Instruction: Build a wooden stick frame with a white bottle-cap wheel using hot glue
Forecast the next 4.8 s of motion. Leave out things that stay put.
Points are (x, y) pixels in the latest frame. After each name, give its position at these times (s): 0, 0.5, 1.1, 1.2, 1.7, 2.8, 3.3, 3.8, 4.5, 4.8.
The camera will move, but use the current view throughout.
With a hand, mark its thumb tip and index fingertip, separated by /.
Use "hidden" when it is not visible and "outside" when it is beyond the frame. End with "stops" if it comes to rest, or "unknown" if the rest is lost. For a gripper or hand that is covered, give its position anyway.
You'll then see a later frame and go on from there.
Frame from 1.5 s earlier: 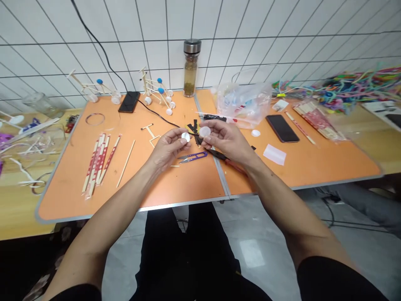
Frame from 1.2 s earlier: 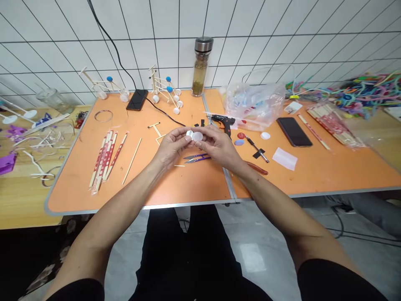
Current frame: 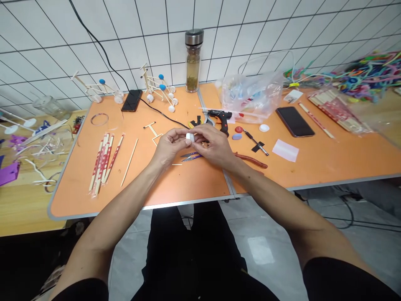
small white bottle cap with hole: (189, 136) (191, 138) (188, 135) (188, 136) (189, 135) (191, 137) (190, 135) (190, 136) (195, 138) (197, 140)
translucent plastic cap: (192, 137) (194, 139) (243, 109) (257, 107) hidden hidden hidden hidden hidden hidden
white bottle cap: (264, 128) (264, 128) (264, 128) (264, 128) (264, 128) (197, 141) (208, 135) (199, 141) stops
left hand: (194, 141)/(189, 133) (196, 142)/(190, 135) (193, 137)/(187, 131) (194, 138)/(188, 132) (195, 139)/(191, 131) (193, 139)/(189, 140) (193, 139)/(190, 129) (191, 136)/(187, 131) (198, 140)/(189, 142) (201, 143)/(192, 144)
right hand: (192, 141)/(187, 134) (192, 142)/(190, 138) (237, 119)/(236, 109) (251, 111)/(251, 103) (266, 125)/(262, 117) (196, 145)/(189, 137) (202, 140)/(207, 132) (195, 146)/(203, 144) (194, 146)/(195, 135) (194, 146)/(196, 136)

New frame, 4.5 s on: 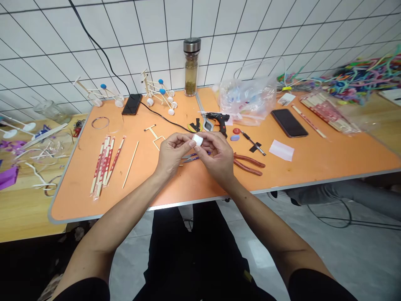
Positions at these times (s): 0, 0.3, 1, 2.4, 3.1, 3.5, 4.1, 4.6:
small white bottle cap with hole: (195, 139) (197, 141) (200, 144) (196, 145) (180, 136) (184, 133) (182, 134) (182, 135)
white bottle cap: (199, 140) (200, 142) (204, 144) (200, 145) (183, 135) (188, 132) (185, 134) (184, 134)
left hand: (198, 141)/(190, 143) (202, 144)/(192, 144) (201, 144)/(195, 139) (200, 146)/(191, 144) (189, 137)/(177, 137) (184, 132)/(179, 134) (182, 132)/(176, 136) (181, 131)/(180, 132)
right hand: (195, 146)/(196, 136) (194, 147)/(196, 137) (198, 149)/(197, 140) (192, 150)/(192, 140) (178, 142)/(177, 134) (180, 140)/(180, 129) (178, 143)/(179, 131) (176, 142)/(179, 131)

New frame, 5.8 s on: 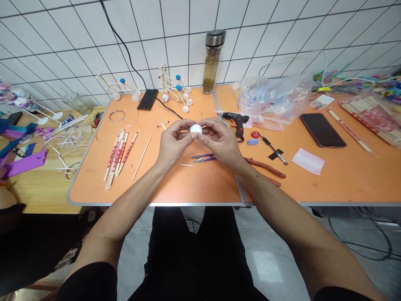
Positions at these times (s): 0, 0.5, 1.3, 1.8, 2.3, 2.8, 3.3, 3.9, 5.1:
white bottle cap: (196, 128) (197, 128) (200, 127) (200, 127) (200, 127) (200, 128) (199, 130) (198, 132) (197, 138)
left hand: (204, 134)/(194, 125) (204, 134)/(197, 127) (202, 134)/(198, 125) (201, 134)/(198, 123) (199, 133)/(200, 123) (200, 133)/(200, 123) (197, 130)/(197, 124) (197, 127)/(200, 132) (196, 140)/(200, 138)
right hand: (196, 137)/(196, 127) (197, 136)/(196, 126) (197, 135)/(200, 127) (198, 135)/(199, 125) (198, 135)/(198, 125) (198, 135)/(197, 126) (197, 135)/(196, 126) (195, 137)/(192, 129) (193, 142)/(192, 136)

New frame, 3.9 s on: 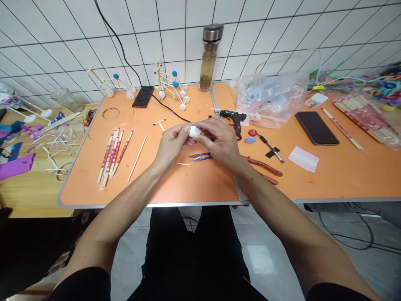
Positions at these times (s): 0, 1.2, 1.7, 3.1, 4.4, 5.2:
left hand: (194, 125)/(198, 130) (194, 138)/(197, 136) (191, 140)/(193, 137) (197, 130)/(189, 133) (194, 140)/(193, 133) (192, 141)/(194, 131)

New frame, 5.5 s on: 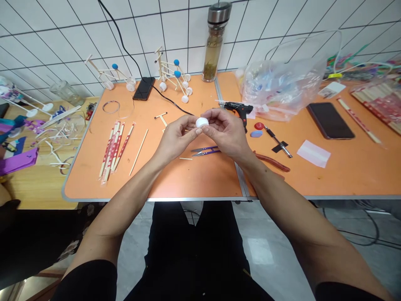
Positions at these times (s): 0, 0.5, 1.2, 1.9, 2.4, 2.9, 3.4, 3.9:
small white bottle cap with hole: (202, 125) (203, 124) (201, 122) (202, 123) (198, 123) (192, 124) (199, 123) (202, 133)
white bottle cap: (202, 122) (203, 122) (201, 121) (203, 122) (200, 123) (194, 122) (201, 121) (204, 134)
left hand: (206, 129)/(202, 125) (205, 126)/(202, 126) (204, 125)/(200, 123) (205, 123)/(200, 126) (197, 108)/(198, 129) (194, 103)/(195, 132) (194, 111)/(194, 127) (210, 127)/(200, 129)
right hand: (198, 131)/(201, 120) (200, 129)/(198, 121) (199, 127)/(200, 120) (197, 126)/(199, 124) (192, 131)/(192, 121) (192, 131)/(190, 118) (199, 127)/(199, 119) (192, 138)/(204, 134)

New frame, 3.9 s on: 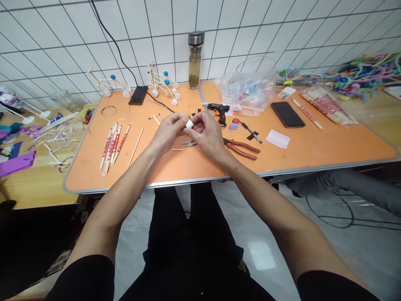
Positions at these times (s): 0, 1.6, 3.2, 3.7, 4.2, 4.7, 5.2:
small white bottle cap with hole: (189, 124) (218, 150) (171, 115) (181, 120) (179, 120) (178, 124) (181, 126)
white bottle cap: (190, 125) (189, 151) (166, 125) (175, 129) (173, 130) (175, 130) (179, 133)
white bottle cap: hidden hidden hidden (236, 100) (189, 109) (185, 118) (185, 120)
left hand: (194, 117)/(187, 121) (193, 146)/(190, 145) (172, 102)/(172, 114) (183, 112)/(184, 117) (177, 115)/(182, 115) (177, 118)/(183, 113) (179, 118)/(189, 115)
right hand: (182, 128)/(191, 125) (212, 151)/(208, 146) (240, 85)/(240, 93) (235, 96)/(233, 95) (184, 108)/(188, 107) (182, 122)/(185, 120) (183, 124)/(185, 123)

